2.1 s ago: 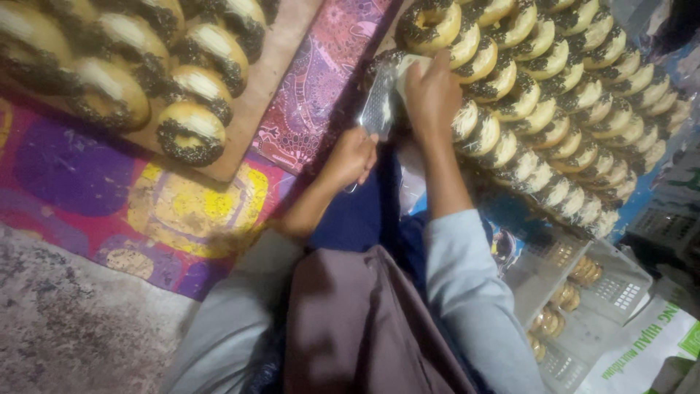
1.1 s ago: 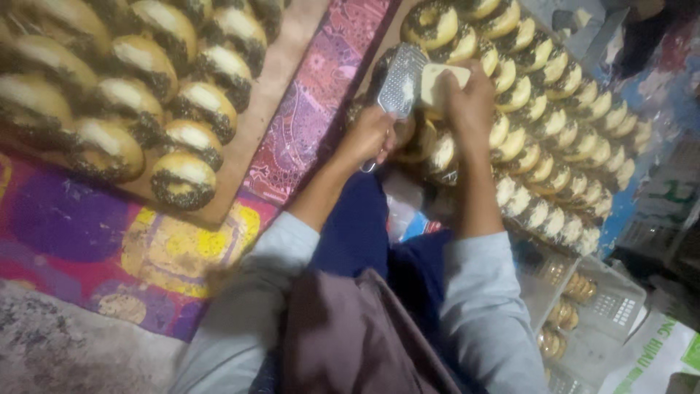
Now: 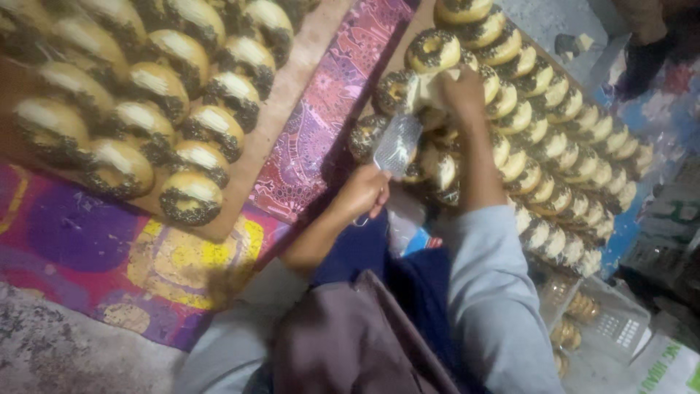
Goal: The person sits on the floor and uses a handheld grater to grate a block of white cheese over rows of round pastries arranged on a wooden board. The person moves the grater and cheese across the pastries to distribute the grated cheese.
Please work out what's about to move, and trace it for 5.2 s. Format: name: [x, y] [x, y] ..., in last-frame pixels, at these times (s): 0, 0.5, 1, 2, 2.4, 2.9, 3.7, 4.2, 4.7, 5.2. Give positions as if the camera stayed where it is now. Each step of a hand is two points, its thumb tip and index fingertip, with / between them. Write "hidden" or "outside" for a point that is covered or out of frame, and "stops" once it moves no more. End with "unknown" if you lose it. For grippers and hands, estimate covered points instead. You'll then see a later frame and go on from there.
flat metal hand grater: [396, 148] [418, 121] [419, 121] [442, 124] [438, 133] [439, 181] [454, 146] [459, 191] [484, 159] [475, 194]
block of white cheese: [432, 88] [447, 110] [434, 105] [462, 126] [450, 119] [485, 114] [469, 133] [514, 145] [502, 162] [504, 155]
left hand: [387, 172]/[386, 188] [417, 150]/[416, 160] [419, 148]/[419, 156] [441, 151]/[440, 168] [438, 157]/[435, 177] [429, 206]/[435, 213] [453, 173]/[454, 182] [451, 215]/[455, 225] [481, 185]/[480, 193] [465, 220]/[471, 226]
right hand: [443, 72]/[449, 69] [454, 97]/[463, 89] [445, 85]/[454, 83] [466, 116]/[480, 109] [462, 102]/[470, 99] [493, 102]/[492, 95] [475, 120]/[489, 113] [525, 134]/[530, 128] [508, 153]/[520, 150] [510, 141]/[521, 135]

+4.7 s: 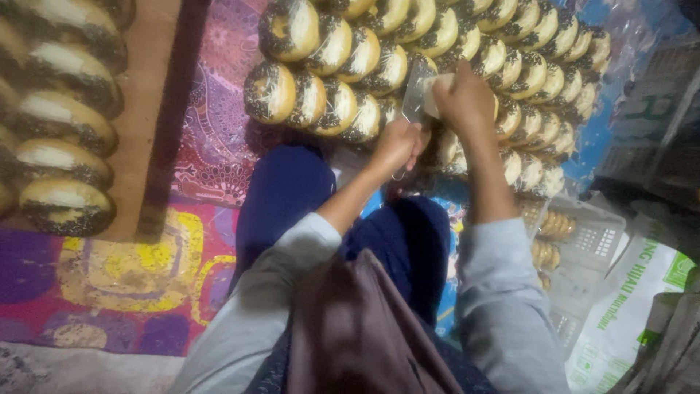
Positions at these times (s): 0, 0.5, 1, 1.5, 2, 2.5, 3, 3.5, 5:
flat metal hand grater: [416, 94] [410, 140] [434, 103] [428, 110] [451, 135] [455, 113] [442, 167] [472, 131] [493, 127]
block of white cheese: [435, 94] [438, 84] [458, 104] [449, 86] [493, 113] [475, 110] [495, 99] [504, 134] [512, 134]
left hand: [418, 126]/[418, 136] [404, 171]/[413, 176] [436, 129]/[435, 146] [429, 140]/[434, 148] [445, 164]/[451, 173] [454, 142]/[456, 152] [435, 194]/[435, 204] [466, 158]/[468, 169] [492, 158]/[483, 169]
right hand: [440, 82]/[454, 74] [440, 66]/[455, 55] [464, 96]/[477, 86] [454, 71]/[466, 64] [500, 101]/[504, 93] [479, 94]/[490, 92] [502, 81]/[503, 85] [518, 128]/[520, 118] [518, 127]/[530, 119]

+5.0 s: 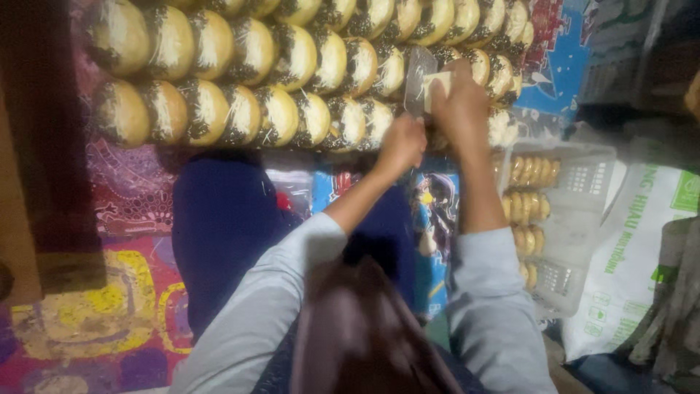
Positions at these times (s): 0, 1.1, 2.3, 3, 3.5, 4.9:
flat metal hand grater: [419, 85] [428, 94] [454, 102] [449, 131] [481, 97] [493, 99]
block of white cheese: [435, 91] [461, 86] [487, 94] [474, 71] [511, 91] [518, 96]
left hand: [426, 121]/[421, 136] [431, 134]/[426, 147] [454, 135]/[450, 147] [445, 171]/[441, 178] [481, 131]/[478, 150] [499, 126]/[495, 136]
right hand: [438, 81]/[451, 68] [461, 75]/[474, 60] [489, 87]/[499, 74] [476, 62]/[489, 48] [510, 83]/[523, 71] [521, 87]/[529, 78]

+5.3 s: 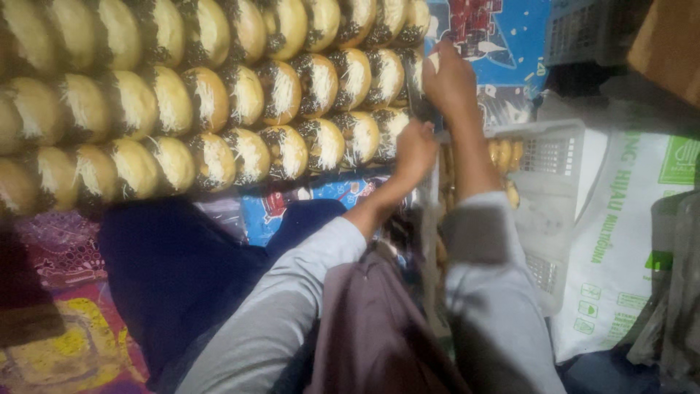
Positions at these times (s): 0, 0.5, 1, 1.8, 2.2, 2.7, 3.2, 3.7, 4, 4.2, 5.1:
flat metal hand grater: [417, 93] [415, 118] [427, 35] [427, 69] [405, 34] [418, 74] [386, 32] [390, 56] [378, 80] [366, 47] [347, 72]
block of white cheese: [429, 72] [453, 64] [442, 30] [453, 3] [419, 15] outside [400, 23] outside [408, 1] [388, 20] [368, 4]
left hand: [428, 124]/[425, 132] [420, 158]/[417, 171] [437, 66]/[440, 84] [436, 121]/[432, 125] [423, 69]/[425, 91] [436, 130]/[428, 130] [403, 68]/[404, 84] [408, 96]/[410, 115] [388, 121]/[391, 135] [381, 83]/[385, 107] [365, 112]/[368, 124]
right hand: [427, 60]/[436, 50] [450, 53]/[464, 40] [445, 20]/[453, 7] outside [415, 4]/outside outside [397, 14]/outside outside outside [383, 10]/outside outside

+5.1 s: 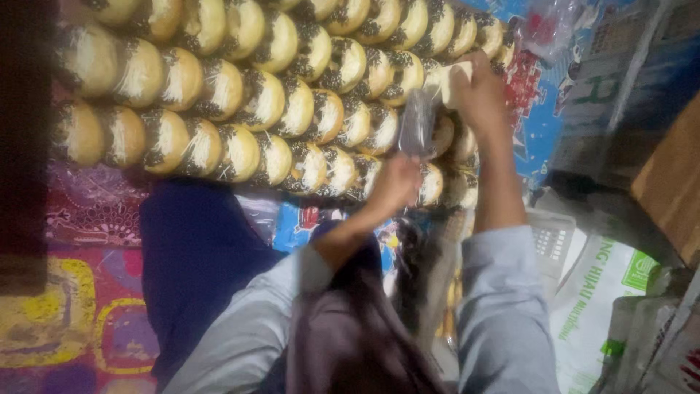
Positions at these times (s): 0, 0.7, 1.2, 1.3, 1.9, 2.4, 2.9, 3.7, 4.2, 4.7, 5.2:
flat metal hand grater: [417, 126] [410, 120] [390, 93] [386, 93] [374, 132] [363, 87] [349, 132] [336, 69] [313, 72] [304, 79] [284, 60]
block of white cheese: [452, 81] [419, 75] [410, 88] [401, 85] [409, 64] [380, 73] [386, 59] [351, 42] [344, 42] [320, 27] [307, 35]
left hand: [421, 163]/[419, 173] [416, 149]/[413, 161] [397, 130]/[396, 144] [397, 125]/[395, 138] [374, 171]/[379, 175] [373, 118]/[372, 136] [349, 172]/[353, 176] [348, 104]/[349, 121] [313, 115]/[318, 126] [312, 114]/[312, 126] [294, 108]/[299, 119]
right hand: [457, 77]/[460, 74] [419, 65]/[431, 58] [407, 76]/[421, 62] [398, 78]/[414, 62] [410, 50]/[414, 46] [380, 68]/[392, 49] [388, 41]/[391, 40] [350, 32]/[365, 21] [347, 34]/[354, 19] [319, 14]/[334, 4] [306, 16]/[317, 9]

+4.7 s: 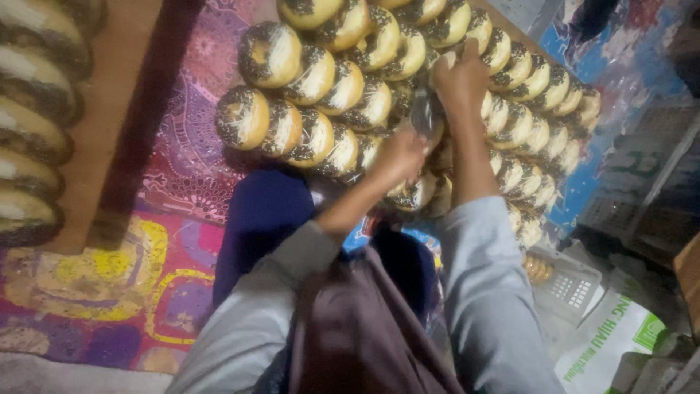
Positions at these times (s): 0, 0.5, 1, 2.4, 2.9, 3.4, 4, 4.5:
flat metal hand grater: [424, 109] [414, 91] [423, 101] [395, 94] [405, 63] [399, 96] [369, 82] [374, 49]
block of white cheese: [443, 67] [451, 77] [444, 75] [442, 58] [421, 63] [424, 48] [436, 57] [392, 56]
left hand: [424, 141]/[418, 151] [411, 133]/[412, 143] [422, 142]/[421, 143] [392, 132]/[397, 142] [409, 98]/[407, 109] [399, 132]/[397, 140] [369, 123]/[379, 126] [376, 90]/[373, 105]
right hand: [447, 56]/[461, 50] [458, 63]/[466, 58] [448, 63]/[461, 58] [454, 41]/[458, 46] [429, 46]/[439, 43] [430, 36]/[441, 34] [442, 41]/[446, 43] [394, 36]/[409, 29]

